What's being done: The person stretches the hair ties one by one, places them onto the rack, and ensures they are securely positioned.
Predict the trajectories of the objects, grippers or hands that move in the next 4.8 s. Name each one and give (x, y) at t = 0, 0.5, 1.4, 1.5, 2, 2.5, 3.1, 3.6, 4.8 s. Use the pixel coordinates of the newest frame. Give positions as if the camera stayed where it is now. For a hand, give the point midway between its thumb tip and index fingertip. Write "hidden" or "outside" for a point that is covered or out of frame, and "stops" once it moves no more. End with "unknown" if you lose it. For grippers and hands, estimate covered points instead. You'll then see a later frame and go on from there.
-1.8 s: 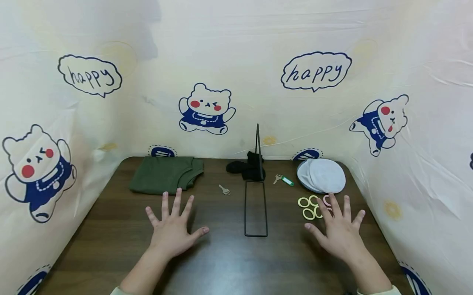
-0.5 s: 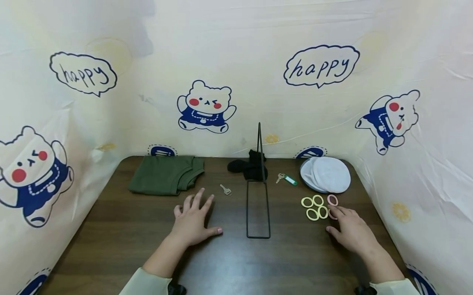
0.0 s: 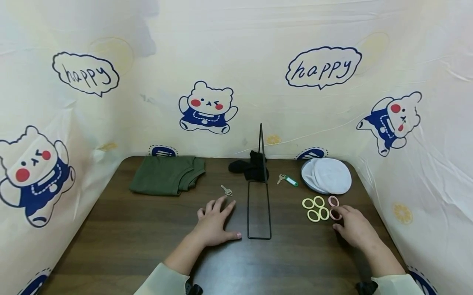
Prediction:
pink hair tie: (335, 215) (334, 216) (330, 203) (327, 201) (313, 192) (300, 188) (283, 186) (270, 185) (264, 160)
left hand: (230, 217) (241, 218) stops
right hand: (326, 218) (327, 217) (324, 205) (322, 203) (308, 196) (293, 190) (277, 189) (265, 187) (259, 162)

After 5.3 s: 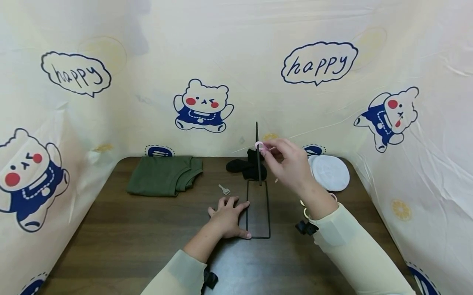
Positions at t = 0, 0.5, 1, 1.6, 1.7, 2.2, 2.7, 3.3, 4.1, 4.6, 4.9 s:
pink hair tie: (261, 146) (259, 131) stops
right hand: (255, 149) (251, 134) (255, 131) (267, 142) (269, 144) (280, 155) (293, 167) (303, 184) (313, 205) (312, 211) (311, 211)

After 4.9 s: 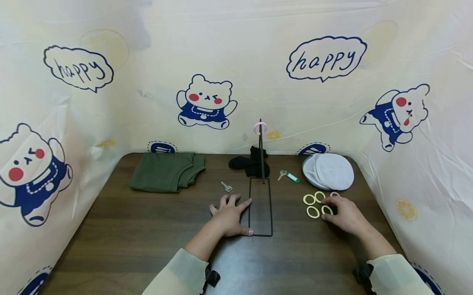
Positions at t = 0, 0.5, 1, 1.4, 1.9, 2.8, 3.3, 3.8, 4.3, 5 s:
yellow hair tie: (327, 211) (327, 211) (324, 211) (320, 207) (311, 201) (286, 195) (276, 192) (272, 188) (267, 180) (267, 166)
right hand: (315, 210) (319, 213) (319, 212) (315, 209) (306, 203) (282, 198) (273, 195) (269, 190) (262, 184) (261, 170)

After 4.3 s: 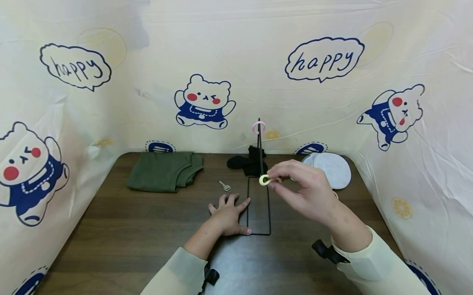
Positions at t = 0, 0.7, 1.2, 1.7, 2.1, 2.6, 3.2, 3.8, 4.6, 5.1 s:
yellow hair tie: (266, 179) (266, 165) (264, 152) (263, 140) (261, 133) stops
right hand: (261, 183) (260, 170) (257, 156) (255, 143) (256, 136) (264, 139) (277, 155) (287, 168) (299, 186) (302, 200)

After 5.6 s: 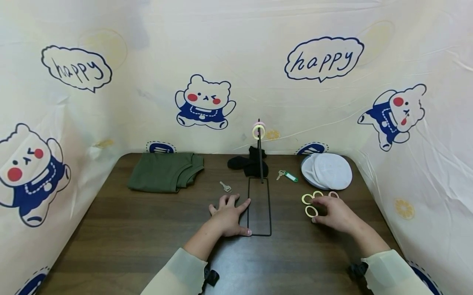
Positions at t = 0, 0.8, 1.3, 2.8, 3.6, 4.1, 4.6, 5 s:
yellow hair tie: (311, 211) (311, 211) (313, 208) (285, 201) (274, 195) (267, 190) (266, 178) (266, 170)
right hand: (304, 211) (305, 210) (306, 209) (281, 196) (272, 190) (270, 184) (268, 172) (269, 164)

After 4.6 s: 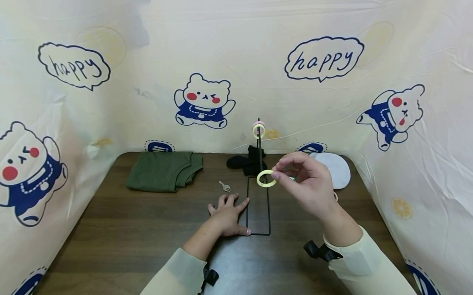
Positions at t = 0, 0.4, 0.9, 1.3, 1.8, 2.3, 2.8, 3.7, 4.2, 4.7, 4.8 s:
yellow hair tie: (267, 178) (266, 170) (264, 156) (263, 145) (262, 135) stops
right hand: (269, 172) (269, 163) (267, 148) (266, 137) (266, 129) (273, 134) (281, 152) (297, 173) (310, 183) (318, 193) (320, 194)

